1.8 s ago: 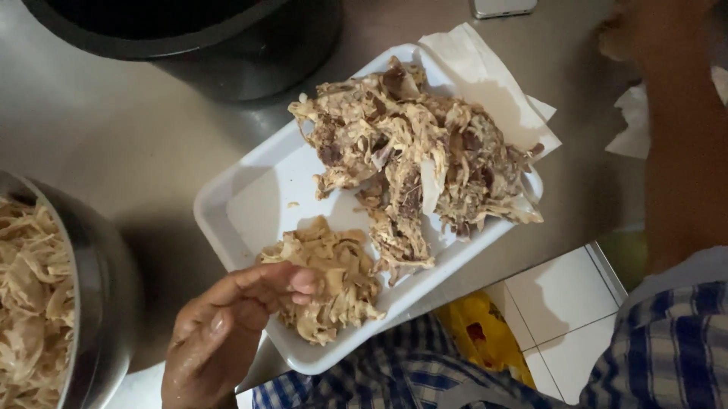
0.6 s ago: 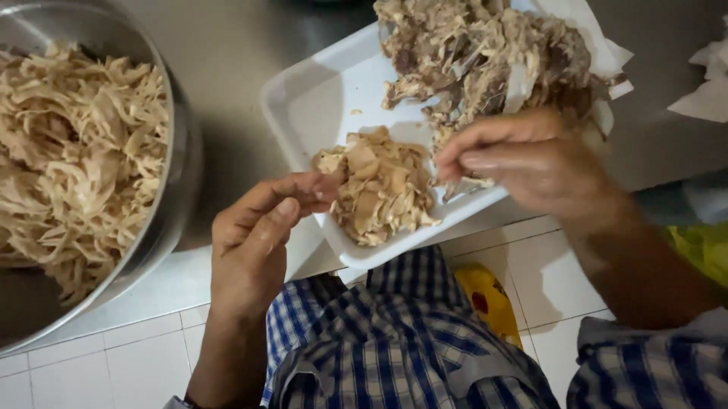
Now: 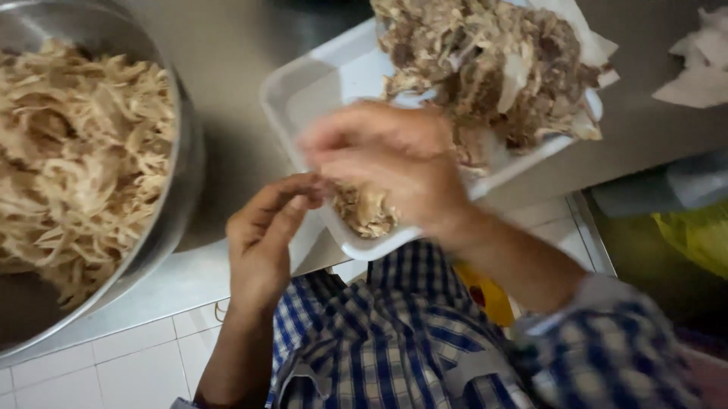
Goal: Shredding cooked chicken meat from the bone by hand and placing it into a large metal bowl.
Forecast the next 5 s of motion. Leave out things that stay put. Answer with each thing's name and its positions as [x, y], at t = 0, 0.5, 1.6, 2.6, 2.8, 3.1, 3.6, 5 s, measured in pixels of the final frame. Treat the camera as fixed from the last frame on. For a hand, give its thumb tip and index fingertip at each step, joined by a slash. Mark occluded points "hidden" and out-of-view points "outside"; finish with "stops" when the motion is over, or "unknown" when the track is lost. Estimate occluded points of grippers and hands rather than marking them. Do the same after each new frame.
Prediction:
small chicken bone piece with meat: [469, 139] [469, 139] [469, 135] [502, 95] [519, 88] [533, 79] [546, 92] [507, 120]
left hand: [303, 198]/[316, 188] [279, 194]/[285, 180] [462, 106]/[445, 87] [471, 70]/[475, 30] [473, 63]/[456, 3] [507, 109]/[504, 77] [513, 116]/[515, 117] [468, 109]/[474, 125]
right hand: [323, 161]/[297, 153] [343, 185]/[345, 197] [491, 113]/[492, 121] [533, 91]/[533, 70] [542, 78]/[545, 67] [525, 75]/[527, 69] [521, 93]/[519, 81] [502, 129]/[521, 42]

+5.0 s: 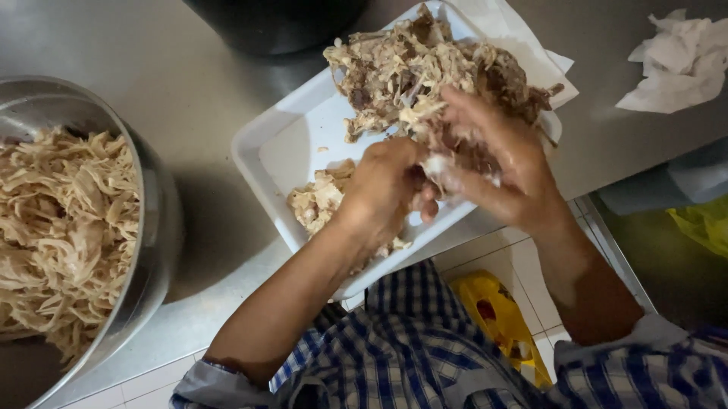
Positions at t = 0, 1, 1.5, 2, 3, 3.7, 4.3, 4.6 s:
small chicken bone piece with meat: [455, 161] [456, 150] [457, 149] [463, 137] [448, 149] [429, 138] hidden hidden
chicken carcass section with white cartilage: [491, 75] [491, 75] [491, 75] [491, 75] [491, 75] [491, 75] [464, 90] [460, 86]
left hand: [424, 149]/[431, 165] [434, 165]/[427, 152] [444, 174]/[430, 162] [379, 126]/[391, 129] [401, 144]/[410, 154] [294, 141]/[302, 135] [385, 190]/[391, 193] [430, 178]/[430, 181]
right hand: [447, 172]/[449, 95] [452, 164]/[432, 155] [448, 163]/[434, 146] [482, 148]/[475, 127] [466, 158]/[466, 132] [445, 148]/[429, 132] [470, 108]/[478, 108] [453, 101]/[468, 74]

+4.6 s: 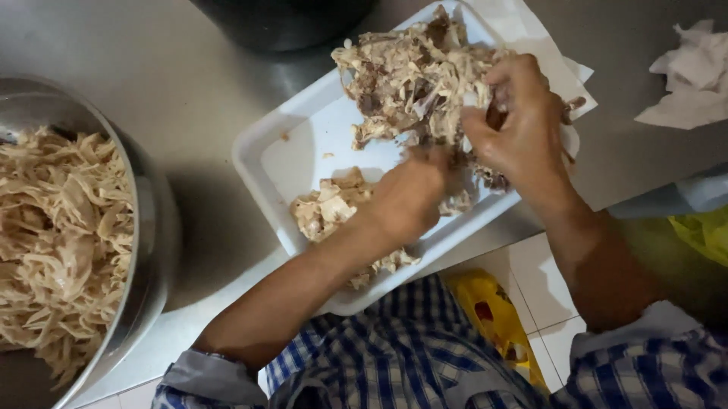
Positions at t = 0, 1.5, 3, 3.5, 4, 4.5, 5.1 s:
chicken carcass section with white cartilage: [480, 97] [478, 115] [466, 113] [463, 111] [462, 117] [464, 117] [468, 117]
left hand: [440, 188]/[440, 191] [456, 159]/[468, 141] [421, 151]/[423, 164] [420, 152]/[425, 158] [416, 180]/[430, 167] [390, 143]/[407, 154] [415, 142]/[419, 142]
right hand: [467, 108]/[485, 80] [457, 165]/[450, 145] [443, 192]/[436, 138] [437, 199]/[430, 136] [440, 178]/[434, 143] [428, 164]/[431, 154] [423, 173]/[440, 188]

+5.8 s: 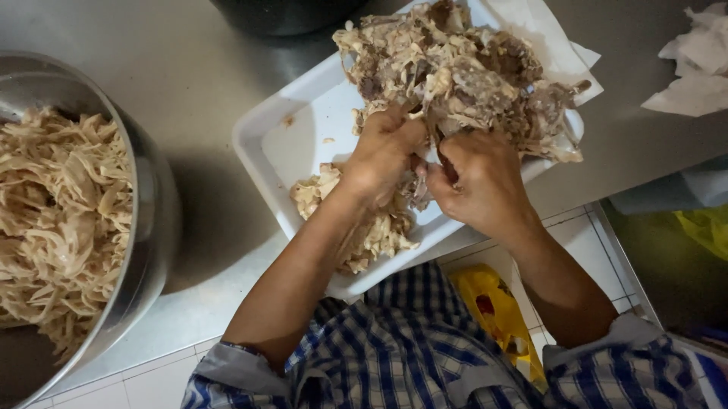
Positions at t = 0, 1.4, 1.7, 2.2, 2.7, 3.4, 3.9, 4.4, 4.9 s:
chicken carcass section with white cartilage: [472, 102] [470, 102] [472, 103] [472, 100] [474, 103] [468, 105] [476, 107] [484, 100] [446, 119]
left hand: [427, 128]/[435, 129] [413, 146]/[423, 135] [415, 142]/[428, 143] [408, 147]/[418, 159] [383, 145]/[403, 152] outside/[38, 235] [3, 230]/[17, 249] outside [358, 154]/[354, 140]
right hand: [433, 166]/[453, 181] [437, 167]/[456, 180] [435, 166]/[459, 181] [437, 163]/[459, 181] [439, 164]/[458, 176] [447, 164]/[468, 186] [468, 167]/[471, 166] [487, 144]/[488, 145] [434, 165]/[466, 187]

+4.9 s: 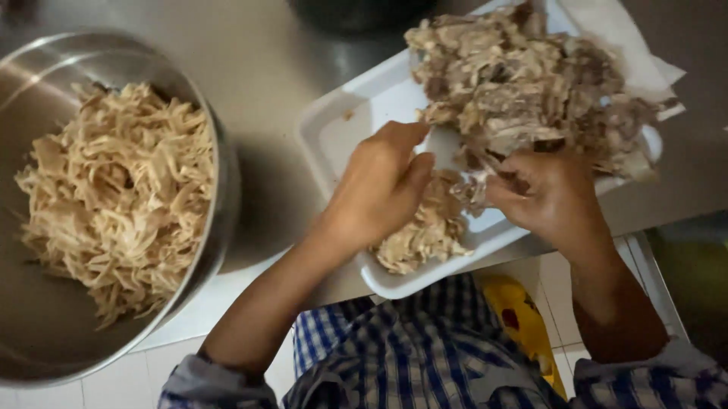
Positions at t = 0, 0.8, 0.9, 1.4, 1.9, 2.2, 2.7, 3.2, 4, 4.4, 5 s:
chicken carcass section with white cartilage: [514, 127] [510, 144] [506, 143] [552, 148] [533, 137] [504, 146] [400, 148] [373, 132] [428, 142] [490, 164] [521, 156]
left hand: [423, 156]/[419, 141] [474, 128]/[479, 116] [474, 121]/[484, 107] [547, 129]/[542, 150] [529, 130]/[524, 135] [503, 128]/[498, 133] [372, 124]/[377, 117] [330, 128]/[331, 127] [381, 118]/[402, 138] [471, 171]/[466, 100] [515, 158]/[481, 121]
right hand: [494, 173]/[528, 199] [516, 184]/[519, 170] [546, 159]/[570, 128] [538, 150]/[550, 155] [544, 138]/[579, 117] [528, 151]/[521, 143] [509, 123]/[518, 104] [160, 147]/[162, 157] [448, 160]/[439, 134] [503, 141]/[505, 128] [518, 166]/[519, 143]

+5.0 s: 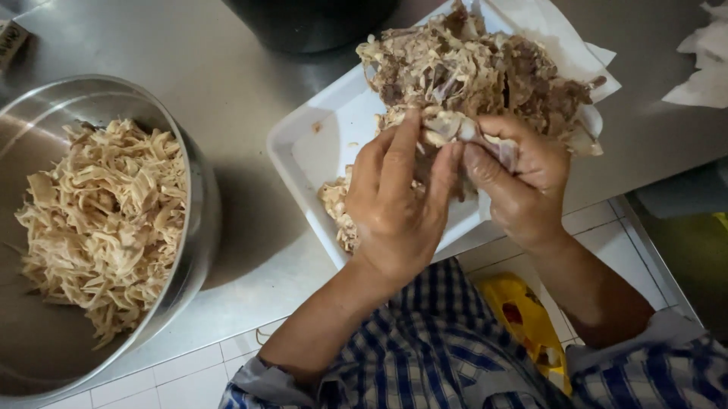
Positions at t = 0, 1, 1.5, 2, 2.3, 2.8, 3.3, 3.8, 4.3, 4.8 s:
chicken carcass section with white cartilage: [461, 142] [446, 165] [465, 166] [456, 173] [401, 213] [467, 199] [467, 196] [442, 171] [455, 151] [472, 163]
left hand: [454, 143]/[413, 113] [359, 143]/[360, 133] [38, 265]/[39, 239] [81, 273]/[55, 247] [363, 236]/[336, 171] [448, 208]/[443, 158] [437, 195]/[434, 182] [424, 184]/[426, 175] [456, 177]/[443, 164] [452, 172]/[452, 136]
right hand: [464, 152]/[462, 132] [464, 151]/[462, 163] [481, 185]/[488, 152] [479, 164]/[451, 141] [441, 191]/[428, 192] [483, 192]/[465, 177] [472, 216]/[475, 200] [461, 210]/[459, 202] [462, 200]/[460, 175] [481, 158]/[468, 134]

